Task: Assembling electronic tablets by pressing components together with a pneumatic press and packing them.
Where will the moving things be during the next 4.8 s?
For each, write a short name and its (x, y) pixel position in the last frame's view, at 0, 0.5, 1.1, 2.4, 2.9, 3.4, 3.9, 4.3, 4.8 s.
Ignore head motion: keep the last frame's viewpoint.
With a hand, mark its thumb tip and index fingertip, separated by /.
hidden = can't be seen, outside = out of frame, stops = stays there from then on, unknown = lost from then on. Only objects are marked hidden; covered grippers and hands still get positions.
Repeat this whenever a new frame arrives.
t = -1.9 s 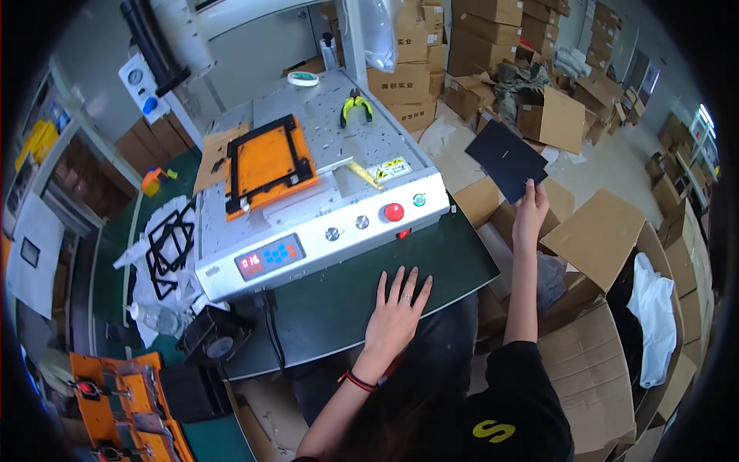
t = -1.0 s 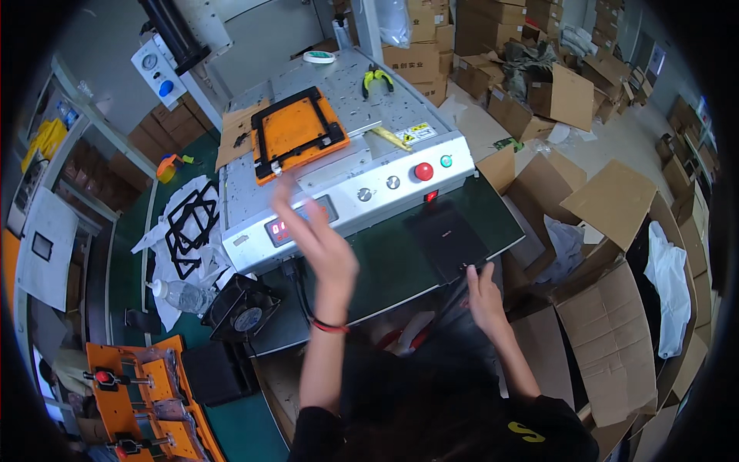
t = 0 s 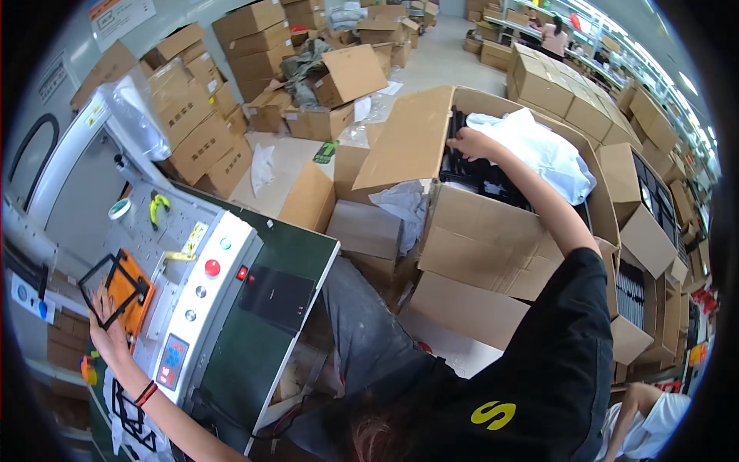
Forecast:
black rectangular plastic frame: (111, 289) (176, 344) (261, 382) hidden (256, 394) (303, 382) (291, 425) (274, 438) (257, 441)
black rectangular plastic frame: hidden (461, 133) (479, 87) (117, 311) (116, 304) stops
left hand: (87, 308)/(94, 291) (165, 393)/(150, 359) (246, 423)/(236, 393) unknown
right hand: (449, 142)/(461, 142) (458, 133)/(473, 124) (478, 64)/(478, 72) (131, 321)/(121, 318) (167, 320)/(152, 316) (262, 367)/(233, 363) (251, 265)/(239, 242) (248, 268)/(228, 239) (294, 315)/(267, 259)

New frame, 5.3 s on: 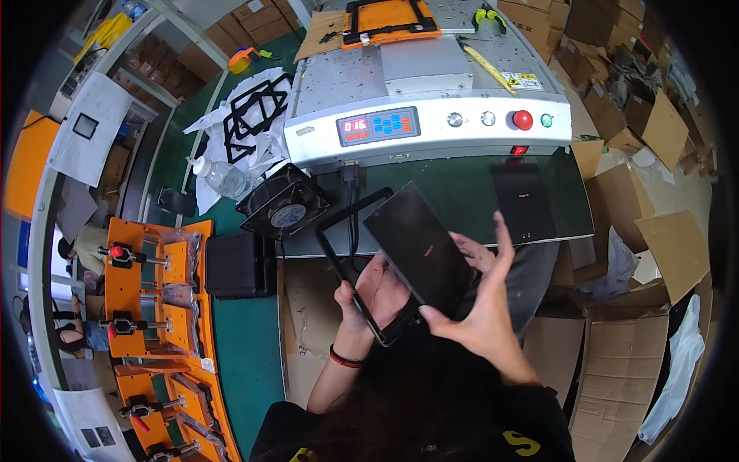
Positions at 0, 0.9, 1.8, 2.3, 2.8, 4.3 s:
black tablet back panel: (420, 247) (391, 260) (420, 260) (411, 263) (408, 270) (287, 265)
black rectangular plastic frame: (375, 266) hidden (419, 261) (412, 263) (408, 268) (287, 265)
right hand: (428, 309)/(500, 215) (391, 316)/(461, 234) (451, 273)/(442, 251) (440, 262)/(443, 237) (437, 236)/(427, 222) (340, 306)/(337, 292)

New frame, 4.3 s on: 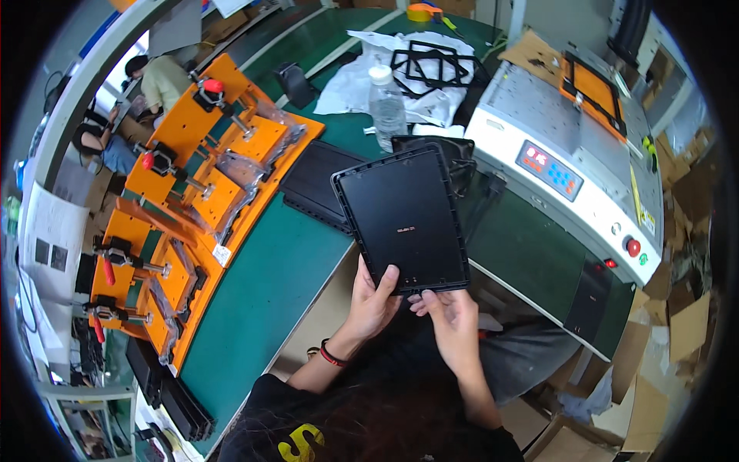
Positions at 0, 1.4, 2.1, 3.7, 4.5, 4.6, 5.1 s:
black tablet back panel: (403, 222) (315, 155) (288, 156) (285, 156) (288, 150) (286, 153) (299, 148)
black rectangular plastic frame: (402, 222) (314, 157) (288, 157) (285, 157) (288, 151) (286, 154) (298, 150)
red-handled toggle clamp lever: (212, 87) (197, 52) (199, 46) (179, 65) stops
left hand: (394, 268)/(388, 236) (207, 53)/(198, 56) (202, 51)/(201, 55) (249, 158)/(246, 148) (250, 158)/(247, 143) stops
right hand: (428, 291)/(429, 275) (328, 145)/(334, 165) (282, 146)/(284, 145) (293, 142)/(293, 136) (295, 153)/(293, 139) (294, 151)/(292, 144) (322, 157)/(315, 148)

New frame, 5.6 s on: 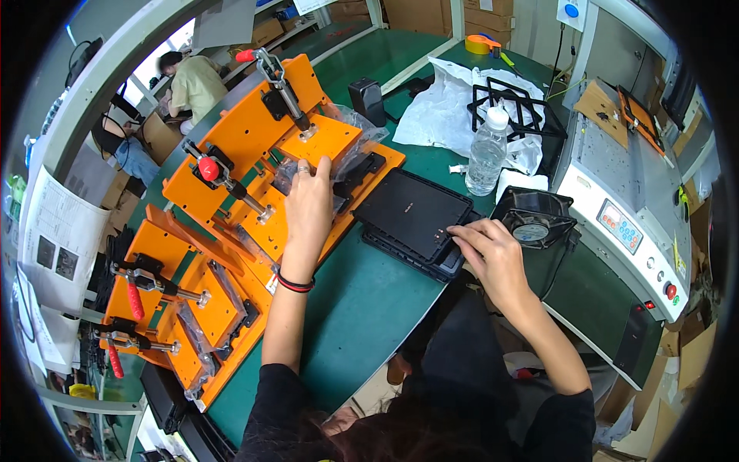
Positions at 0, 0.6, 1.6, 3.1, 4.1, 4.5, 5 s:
black rectangular plastic frame: hidden hidden hidden hidden (644, 397) (637, 314) (636, 374)
red-handled toggle clamp lever: (246, 55) (246, 55) (302, 88) hidden (327, 86) stops
left hand: (323, 184)/(322, 166) (330, 197)/(324, 178) (333, 64)/(319, 64) (603, 313)/(612, 305) (625, 406)/(642, 387) (632, 321)/(641, 314) (603, 296)/(609, 270)
right hand: (461, 242)/(454, 227) (471, 252)/(467, 238) (520, 337)/(518, 324) unknown

